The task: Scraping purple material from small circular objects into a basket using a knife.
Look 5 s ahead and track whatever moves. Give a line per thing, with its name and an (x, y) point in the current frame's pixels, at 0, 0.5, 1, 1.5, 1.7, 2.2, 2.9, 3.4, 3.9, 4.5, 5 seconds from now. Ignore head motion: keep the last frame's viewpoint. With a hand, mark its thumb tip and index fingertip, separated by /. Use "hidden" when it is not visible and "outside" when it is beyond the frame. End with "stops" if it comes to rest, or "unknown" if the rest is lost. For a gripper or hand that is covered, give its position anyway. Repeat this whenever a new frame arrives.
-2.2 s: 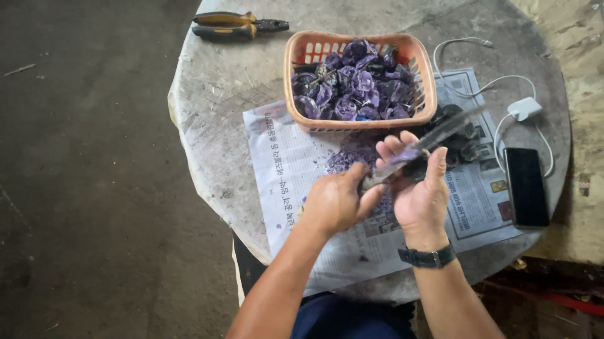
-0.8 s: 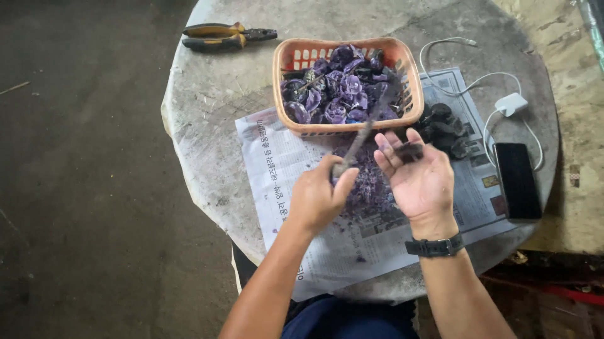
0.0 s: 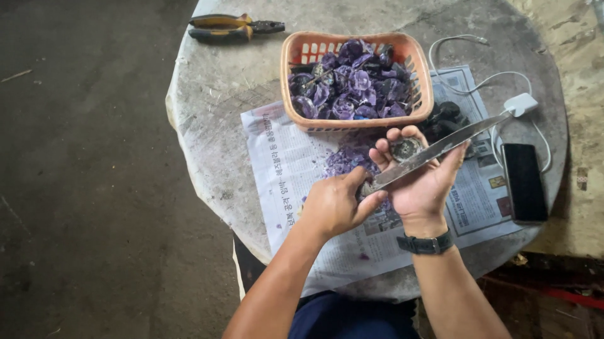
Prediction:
large knife with black handle: (404, 169) (389, 156) (397, 166) (399, 170) (395, 166) (392, 165) (403, 179) (402, 171) (397, 167) (378, 154) (380, 151)
small dark round cap with purple residue: (406, 149) (396, 145) (407, 146) (404, 145) (403, 146) (406, 151) (413, 150) (416, 154) (425, 158) (436, 166) (446, 111)
left hand: (379, 197)/(366, 182) (374, 186)/(360, 172) (376, 195)/(364, 179) (375, 197)/(364, 181) (375, 192)/(362, 178) (380, 188)/(360, 176) (382, 201)/(368, 185) (384, 195)/(365, 182) (383, 193)/(362, 183) (372, 183)/(357, 172) (371, 183)/(356, 173)
right hand: (467, 142)/(407, 130) (409, 144)/(394, 122) (437, 138)/(403, 128) (442, 136)/(403, 128) (450, 144)/(401, 129) (445, 133)/(401, 137) (453, 139)/(416, 124) (458, 148)/(414, 139) (406, 147)/(396, 137) (420, 168)/(408, 155) (432, 112)/(444, 95)

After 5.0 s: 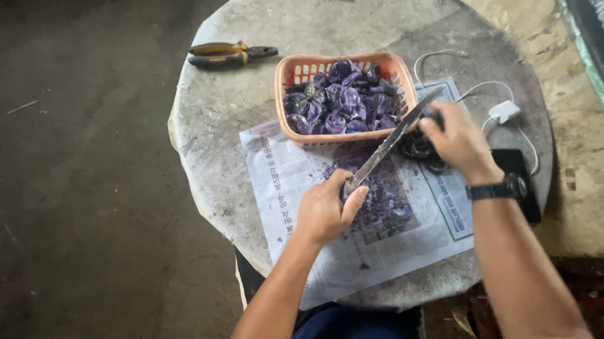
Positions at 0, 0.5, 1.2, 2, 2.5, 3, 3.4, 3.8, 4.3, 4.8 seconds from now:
large knife with black handle: (374, 161) (357, 154) (357, 170) (386, 188) (386, 188) (386, 188) (373, 179) (371, 178) (386, 189) (385, 192)
small dark round cap with purple coating: hidden hidden (396, 181) (404, 209) (402, 208) (406, 208) (395, 198) (404, 182) (406, 166) (406, 169)
left hand: (365, 191)/(352, 182) (350, 191)/(341, 179) (359, 194)/(338, 187) unknown
right hand: (420, 122)/(430, 106) (372, 99)/(373, 90) (407, 171)/(396, 161) (405, 191)/(407, 209) (404, 190)/(405, 204) (411, 190)/(413, 205) (411, 187)/(402, 181) (426, 175)/(414, 176) (457, 158)/(404, 150) (446, 155)/(405, 152)

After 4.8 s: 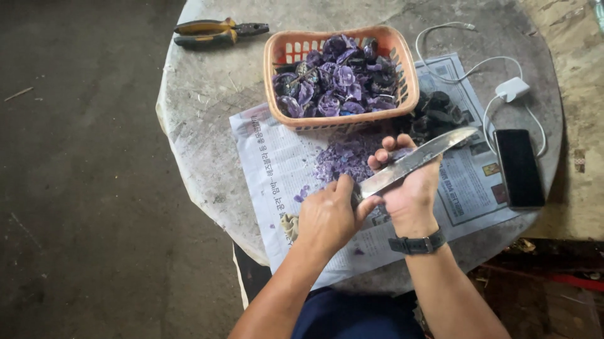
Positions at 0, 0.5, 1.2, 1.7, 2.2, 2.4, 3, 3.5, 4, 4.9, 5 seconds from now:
large knife with black handle: (381, 180) (385, 176) (390, 174) (388, 174) (394, 181) (395, 179) (393, 174) (390, 173) (377, 173) (373, 158) (374, 160)
small dark round cap with purple coating: (401, 157) (400, 156) (401, 157) (400, 158) (411, 149) (415, 152) (418, 150) (420, 161) (407, 153) (375, 157) (377, 158)
left hand: (378, 203)/(349, 193) (384, 198)/(353, 192) (383, 197)/(359, 189) (375, 195)/(357, 190) (385, 204)/(362, 192) (385, 204)/(359, 192) (385, 199)/(358, 190) (386, 194)/(358, 189) (379, 189)/(359, 185) (368, 185)/(349, 178) (369, 185)/(349, 179)
right hand: (444, 142)/(401, 139) (456, 150)/(398, 139) (462, 143)/(392, 144) (464, 144)/(389, 149) (458, 134)/(414, 130) (458, 133)/(416, 136) (472, 140)/(416, 136) (449, 139)/(424, 143) (421, 145)/(408, 144) (398, 140)/(374, 131) (393, 148)/(375, 134)

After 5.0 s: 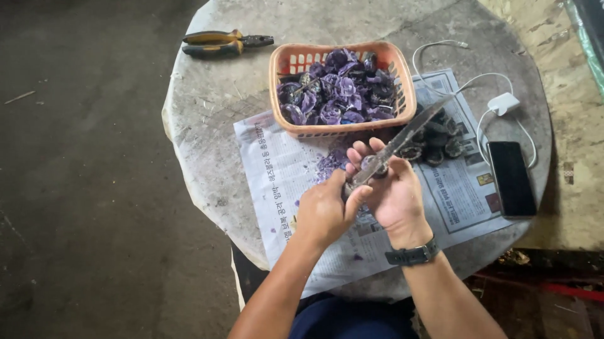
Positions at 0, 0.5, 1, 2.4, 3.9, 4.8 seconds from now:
large knife with black handle: (372, 169) (383, 178) (379, 169) (366, 162) (377, 172) (376, 173)
small dark round cap with purple coating: (376, 166) (378, 160) (377, 160) (388, 164) (385, 158) (392, 161)
left hand: (368, 191)/(349, 185) (374, 199)/(353, 190) (366, 193)/(352, 185) (358, 173)/(352, 184) (367, 187)/(358, 187) (368, 187)/(359, 188)
right hand: (391, 156)/(373, 143) (395, 151)/(380, 138) (400, 152)/(381, 139) (407, 161)/(381, 143) (404, 159)/(385, 139) (399, 165)/(391, 143)

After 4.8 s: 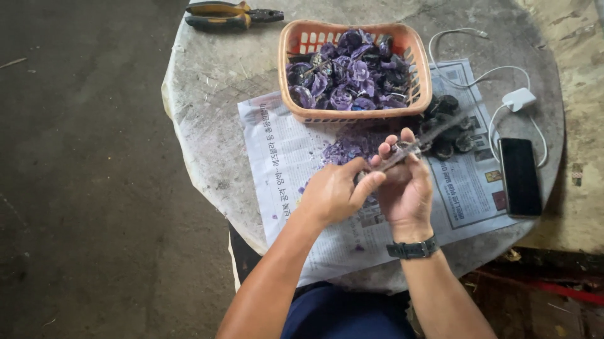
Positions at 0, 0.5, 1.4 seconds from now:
right hand: (413, 155)/(405, 131) (416, 154)/(396, 129) (432, 154)/(406, 131)

